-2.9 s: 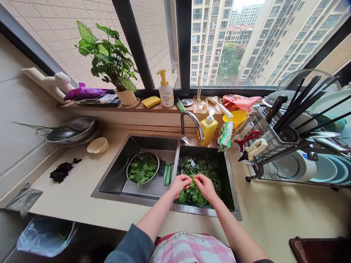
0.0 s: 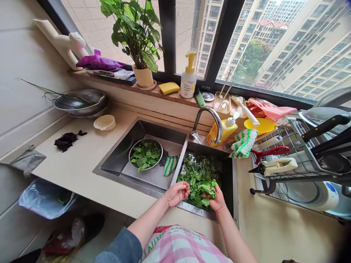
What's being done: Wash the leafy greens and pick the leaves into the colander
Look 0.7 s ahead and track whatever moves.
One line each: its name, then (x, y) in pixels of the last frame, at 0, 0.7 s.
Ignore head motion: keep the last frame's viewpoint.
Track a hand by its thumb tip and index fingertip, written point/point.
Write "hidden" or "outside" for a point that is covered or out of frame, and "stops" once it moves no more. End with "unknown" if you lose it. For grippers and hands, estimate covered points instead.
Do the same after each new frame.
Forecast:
left hand: (187, 187)/(187, 187) (202, 192)/(200, 192)
right hand: (213, 180)/(210, 189) (206, 183)/(206, 183)

